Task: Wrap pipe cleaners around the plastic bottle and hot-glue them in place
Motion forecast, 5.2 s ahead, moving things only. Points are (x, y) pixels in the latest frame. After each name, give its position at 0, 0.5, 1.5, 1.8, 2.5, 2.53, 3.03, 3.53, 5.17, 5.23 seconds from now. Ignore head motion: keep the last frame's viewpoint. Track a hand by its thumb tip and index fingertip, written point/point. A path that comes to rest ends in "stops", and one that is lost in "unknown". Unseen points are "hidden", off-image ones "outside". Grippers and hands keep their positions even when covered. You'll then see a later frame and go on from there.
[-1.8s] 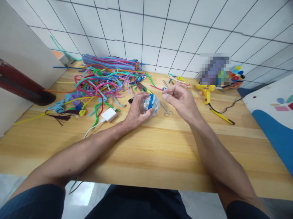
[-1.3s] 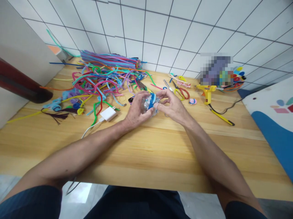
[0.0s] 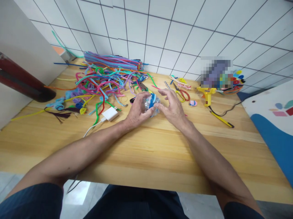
left hand: (154, 108)/(151, 96) (154, 109)/(152, 96) (151, 105)/(148, 92) (142, 97)/(144, 88) (142, 61)/(138, 63) (145, 61)/(141, 65) (161, 94)/(157, 95) (158, 111)/(153, 109) (182, 170)/(179, 140) (164, 156)/(164, 137)
right hand: (154, 103)/(156, 92) (154, 103)/(155, 96) (151, 112)/(155, 94) (151, 113)/(155, 89) (152, 114)/(150, 93) (150, 117)/(148, 96) (141, 140)/(135, 122) (142, 145)/(137, 131) unknown

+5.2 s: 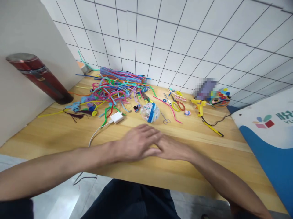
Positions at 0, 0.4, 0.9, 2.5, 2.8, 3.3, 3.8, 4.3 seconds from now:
white charger with cable: (117, 117) (116, 117) (19, 107) (60, 112) stops
left hand: (160, 153)/(161, 138) (119, 120)/(116, 114) (37, 109)/(21, 106) (186, 175)/(190, 157) (154, 121)/(147, 101) (156, 120)/(151, 102) (153, 120)/(151, 104) (151, 117)/(149, 105)
right hand: (148, 151)/(144, 144) (151, 143)/(149, 145) (151, 141)/(149, 143) (155, 139)/(151, 136) (169, 118)/(167, 117) (158, 117)/(159, 111) (157, 120)/(159, 112) (155, 121)/(157, 112)

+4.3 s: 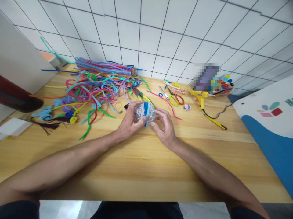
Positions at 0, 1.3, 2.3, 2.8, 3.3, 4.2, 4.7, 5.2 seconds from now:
yellow hot glue gun: (201, 96) (201, 96) (201, 96) (201, 96) (200, 95) (184, 112) (177, 116) (176, 115)
left hand: (146, 118)/(142, 103) (147, 119)/(144, 104) (148, 122)/(143, 101) (150, 122)/(144, 102) stops
right hand: (152, 122)/(153, 112) (150, 123)/(152, 107) (170, 106)/(169, 102) (182, 99)/(182, 100) (199, 98)/(201, 100) (172, 110)/(178, 107) (168, 112)/(174, 112) (169, 113)/(173, 112)

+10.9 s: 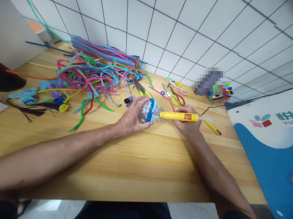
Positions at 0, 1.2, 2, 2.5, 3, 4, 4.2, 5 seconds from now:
yellow hot glue gun: (180, 116) (181, 114) (182, 114) (181, 113) (181, 114) (181, 115) (206, 96) (200, 99)
right hand: (171, 114)/(175, 112) (174, 112)/(176, 111) (175, 112)/(177, 110) (174, 112)/(176, 110) (174, 112)/(176, 110) (171, 113)/(176, 111) (195, 100)/(195, 99) (194, 105)/(198, 105)

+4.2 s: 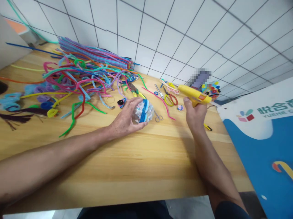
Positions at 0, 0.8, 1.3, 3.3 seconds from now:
clear plastic bottle with blue pipe cleaner band: (143, 112) (143, 112) (143, 112) (141, 121)
left hand: (145, 122)/(145, 100) (146, 122)/(144, 100) (146, 124)/(145, 100) (125, 84)/(128, 92)
right hand: (186, 99)/(187, 98) (186, 104)/(190, 104) (162, 118)/(165, 111) (126, 174)/(118, 167)

